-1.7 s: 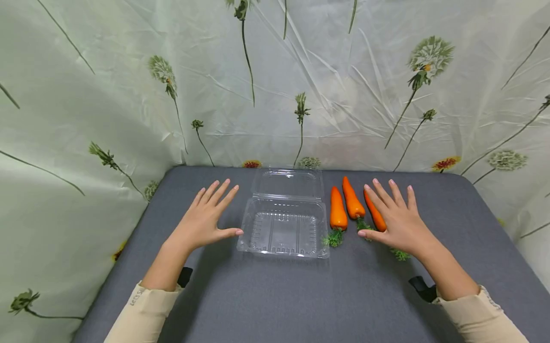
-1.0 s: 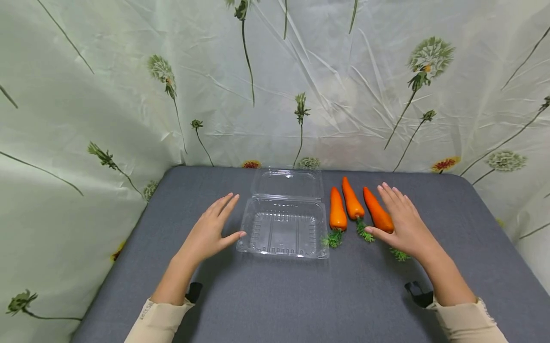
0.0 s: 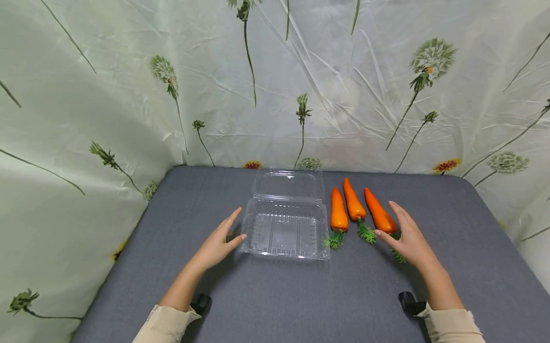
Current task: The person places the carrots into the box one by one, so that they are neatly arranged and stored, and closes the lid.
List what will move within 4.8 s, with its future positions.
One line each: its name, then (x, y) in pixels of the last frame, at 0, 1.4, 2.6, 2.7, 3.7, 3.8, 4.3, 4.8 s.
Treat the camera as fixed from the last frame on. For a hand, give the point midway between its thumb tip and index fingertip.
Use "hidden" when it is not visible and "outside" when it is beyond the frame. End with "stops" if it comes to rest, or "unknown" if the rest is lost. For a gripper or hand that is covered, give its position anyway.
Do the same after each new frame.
orange carrot with green top: (381, 214) (382, 214) (382, 200) (380, 199) (334, 201) (330, 203) (312, 207) (297, 212)
right hand: (382, 217) (388, 221) (393, 208) (392, 208) (352, 208) (348, 209) (328, 211) (311, 214)

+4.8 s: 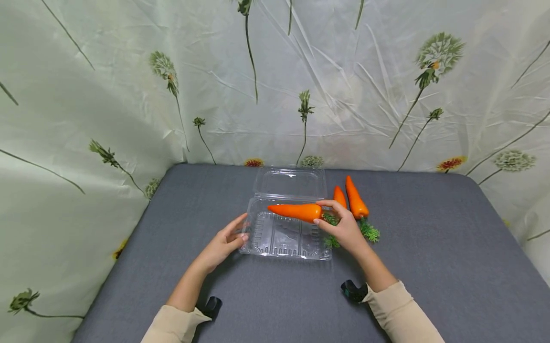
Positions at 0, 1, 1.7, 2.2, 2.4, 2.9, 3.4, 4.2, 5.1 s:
orange carrot with green top: (299, 212) (285, 213) (286, 221) stops
right hand: (313, 213) (295, 212) (297, 212) (299, 208) (302, 204) (317, 200) (342, 198) (359, 203) (363, 207)

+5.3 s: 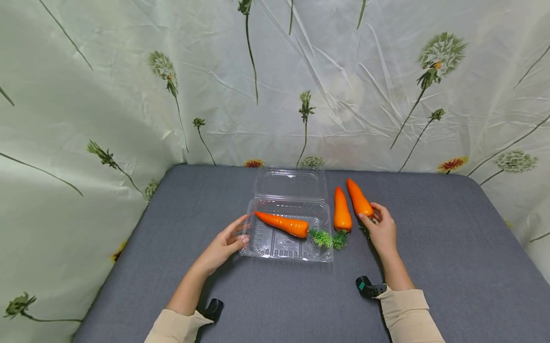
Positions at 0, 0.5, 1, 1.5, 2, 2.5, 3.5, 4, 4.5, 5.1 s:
orange carrot with green top: (359, 201) (359, 197) (358, 194) (348, 190) (329, 190) (308, 191) (295, 203) (293, 214) (288, 222) (286, 232)
right hand: (365, 209) (367, 205) (367, 203) (358, 200) (340, 200) (319, 205) (307, 219) (307, 228) (304, 234) (299, 239)

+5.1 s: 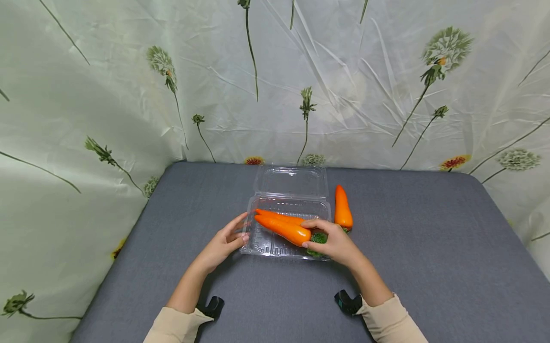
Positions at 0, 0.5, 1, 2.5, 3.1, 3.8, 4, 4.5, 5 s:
right hand: (299, 237) (298, 239) (299, 234) (342, 209) (346, 211) (345, 215) (345, 215) (347, 215) (350, 210)

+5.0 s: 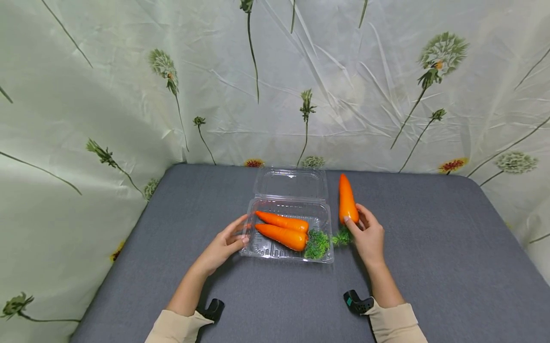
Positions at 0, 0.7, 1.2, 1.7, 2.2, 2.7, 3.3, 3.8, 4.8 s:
orange carrot with green top: (347, 202) (350, 194) (348, 188) (331, 186) (315, 188) (306, 198) (295, 212) (292, 219) (288, 220)
right hand: (350, 212) (354, 206) (351, 202) (334, 201) (319, 204) (312, 214) (304, 223) (300, 227) (294, 224)

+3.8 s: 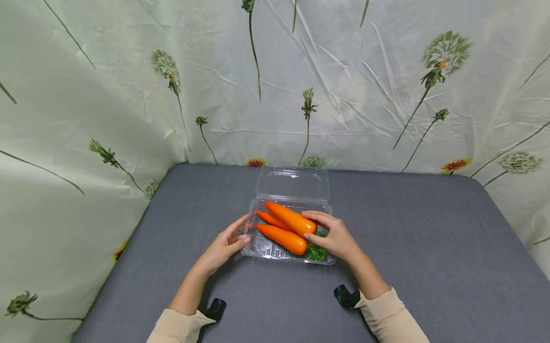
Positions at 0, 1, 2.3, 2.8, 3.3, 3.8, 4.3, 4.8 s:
clear plastic box lid: (293, 183) (293, 183) (293, 183) (293, 183) (292, 182) (292, 176) (293, 168) (293, 168)
left hand: (247, 229) (247, 229) (239, 210) (244, 195) (252, 192) (253, 191) (252, 188) (250, 184)
right hand: (301, 227) (296, 224) (327, 195) (332, 192) (327, 192) (326, 189) stops

